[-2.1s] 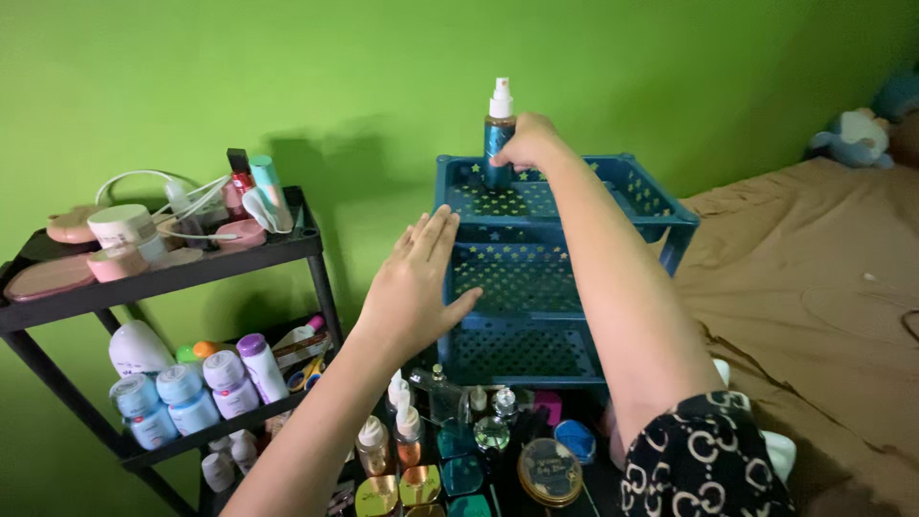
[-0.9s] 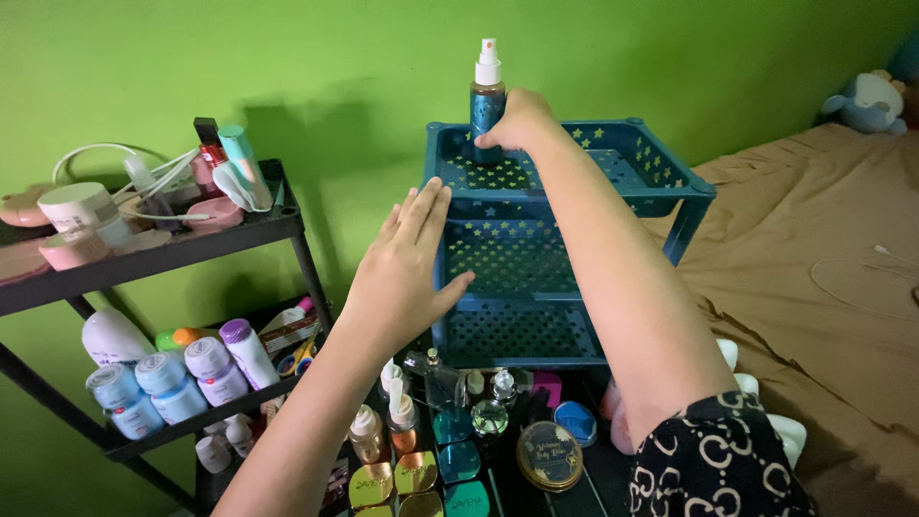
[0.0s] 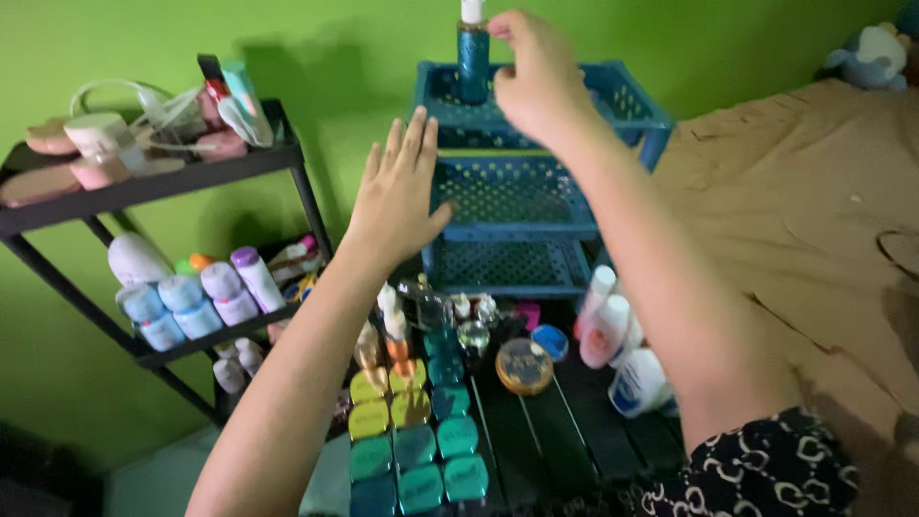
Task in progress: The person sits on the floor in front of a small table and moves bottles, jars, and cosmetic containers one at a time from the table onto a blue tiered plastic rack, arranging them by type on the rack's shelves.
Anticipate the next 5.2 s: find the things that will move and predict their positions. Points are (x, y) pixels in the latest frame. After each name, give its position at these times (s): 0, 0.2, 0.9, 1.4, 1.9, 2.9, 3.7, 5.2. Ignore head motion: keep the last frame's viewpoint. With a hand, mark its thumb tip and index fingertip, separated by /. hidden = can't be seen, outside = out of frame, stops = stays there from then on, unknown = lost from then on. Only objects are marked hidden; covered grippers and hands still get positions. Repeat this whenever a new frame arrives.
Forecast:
teal pump bottle: (386, 302) (386, 302) (386, 302) (386, 302) (386, 302) (386, 302) (380, 281) (563, 115)
left hand: (452, 208)/(427, 118) (457, 233)/(429, 141) (460, 406)/(430, 349) (455, 432)/(424, 376) (459, 433)/(430, 388) (353, 418)/(317, 368) (351, 441)/(313, 397) (497, 284)/(457, 210)
right hand: (508, 71)/(495, 29) (490, 156)/(476, 111) (479, 377)/(492, 337) (481, 406)/(487, 369) (472, 409)/(475, 375) (406, 302)/(382, 282) (403, 260)/(389, 263) (566, 120)/(592, 84)

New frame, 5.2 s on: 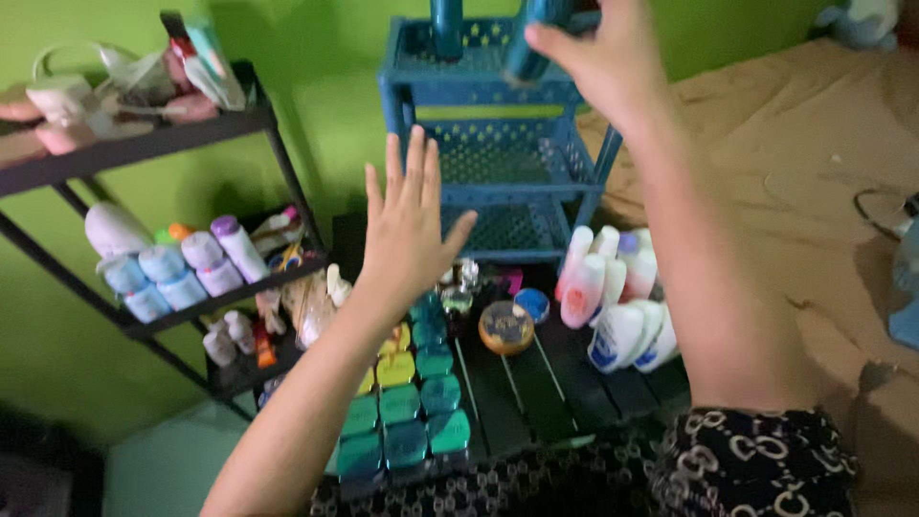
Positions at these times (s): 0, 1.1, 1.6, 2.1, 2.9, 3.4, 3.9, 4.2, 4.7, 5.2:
teal pump bottle: (534, 37) outside outside outside outside outside (487, 18) stops
left hand: (473, 218)/(426, 141) (441, 124)/(411, 59) (441, 129)/(411, 60) (435, 131)/(413, 61) (431, 133)/(411, 58) (428, 134)/(412, 59) (439, 147)/(419, 63) (450, 179)/(427, 95) (454, 318)/(425, 256) (444, 402)/(416, 360)
right hand: (535, 39)/outside (481, 18)/outside (479, 30)/(509, 18) (475, 24)/(494, 31) (475, 27)/(490, 37) (476, 33)/(495, 30) (522, 2)/(521, 0) (499, 79)/(516, 40) (476, 286)/(492, 238) (463, 381)/(474, 340)

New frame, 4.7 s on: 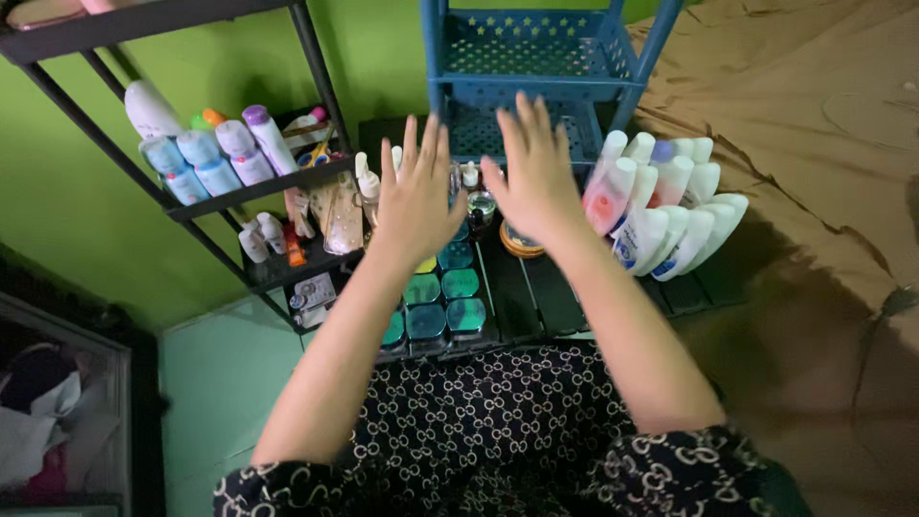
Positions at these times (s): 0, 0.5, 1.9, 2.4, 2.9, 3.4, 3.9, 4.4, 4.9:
copper pump bottle: (400, 193) (400, 193) (410, 180) (445, 190) outside outside outside outside outside
left hand: (462, 195)/(438, 128) (448, 282)/(424, 241) (420, 274)/(393, 236) (455, 234)/(413, 188) (514, 119)/(486, 29) (494, 23)/outside (497, 9)/outside stops
right hand: (486, 163)/(506, 114) (468, 264)/(481, 228) (396, 193)/(405, 161) (440, 203)/(452, 161) outside outside outside outside outside

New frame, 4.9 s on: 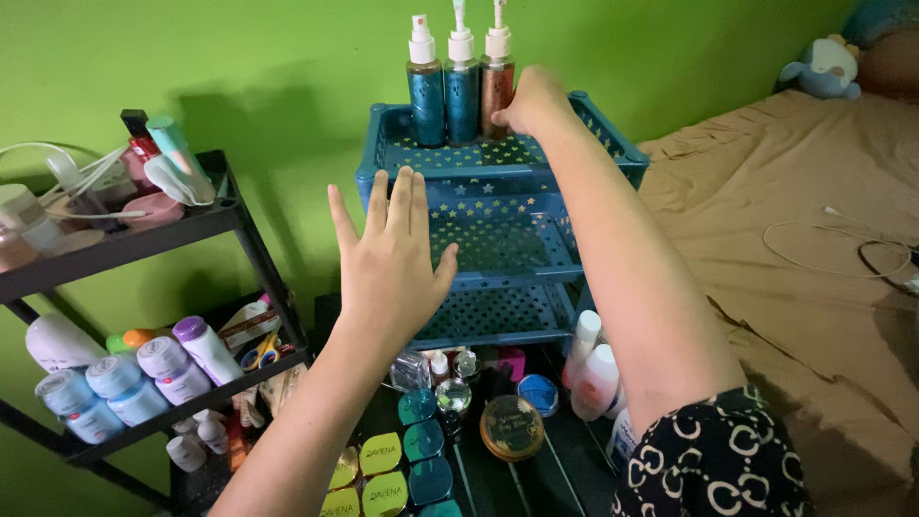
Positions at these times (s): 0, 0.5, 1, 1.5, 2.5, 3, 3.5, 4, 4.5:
bronze pump bottle: (319, 433) (319, 433) (319, 433) (319, 433) (319, 433) (321, 430) (321, 430) (400, 491) (557, 258)
left hand: (449, 245)/(410, 176) (449, 249)/(412, 179) (444, 328)/(398, 249) outside/(376, 466) outside/(364, 490) outside/(291, 481) outside/(284, 488) outside/(383, 489) (489, 397)/(438, 318)
right hand: (490, 121)/(517, 105) (498, 121)/(529, 98) (511, 226)/(530, 192) (436, 515)/(449, 463) outside/(421, 485) (326, 456)/(341, 397) (319, 447)/(333, 401) outside/(404, 454) (543, 281)/(561, 235)

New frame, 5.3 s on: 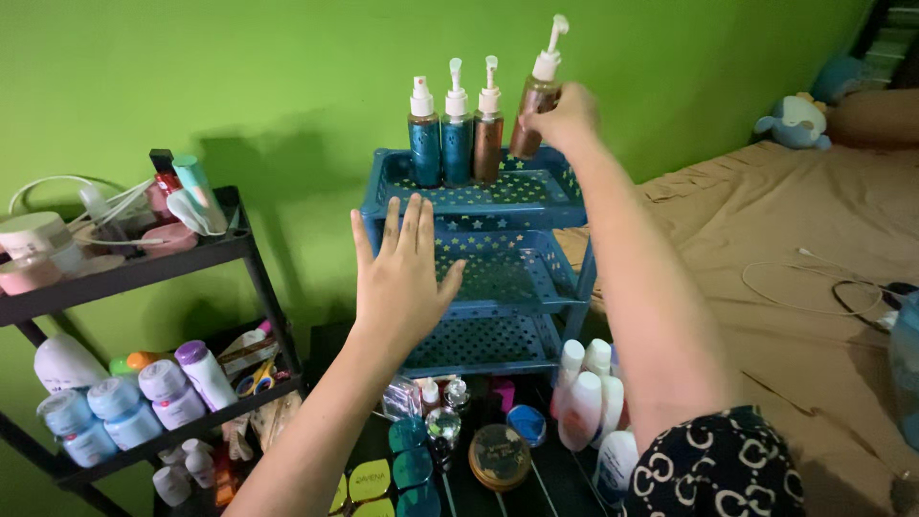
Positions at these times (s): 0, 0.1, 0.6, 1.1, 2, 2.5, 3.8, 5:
bronze pump bottle: (536, 106) (530, 117) (530, 134) (521, 133) (518, 134) (521, 147) hidden hidden
group of green and yellow lidded jars: (386, 480) (386, 480) (386, 480) (386, 480) (386, 480) (386, 480) outside outside
right hand: (515, 120)/(539, 101) (511, 130)/(537, 111) (512, 154)/(532, 137) (508, 163)/(538, 147) (502, 163)/(533, 143) (527, 172)/(553, 129) outside outside/(448, 510)

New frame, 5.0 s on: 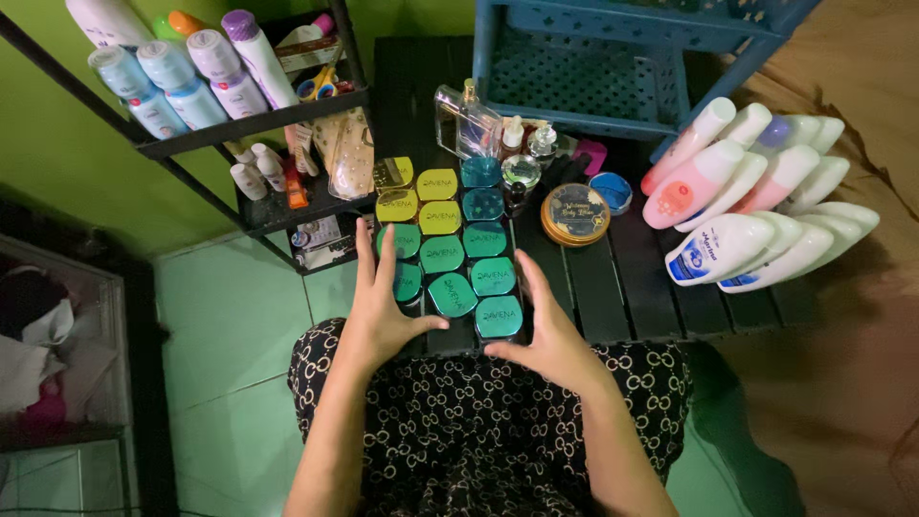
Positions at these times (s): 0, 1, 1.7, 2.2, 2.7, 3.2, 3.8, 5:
pink lotion bottle with white cap: (692, 184) (692, 184) (692, 184) (692, 184) (688, 199) (640, 285) (588, 305) (730, 91)
left hand: (446, 328)/(387, 221) (507, 334)/(458, 237) (655, 280)/(647, 192) (621, 290)/(597, 227) (614, 288)/(585, 235) (641, 331)/(641, 318) (611, 349)/(602, 328) (617, 287)/(605, 182)
right hand: (484, 356)/(518, 252) (565, 327)/(604, 269) (873, 206)/(888, 185) (860, 131)/(871, 111) (701, 186)/(717, 157) (709, 268)/(713, 236) (627, 276)/(613, 259) (740, 141)/(744, 114)

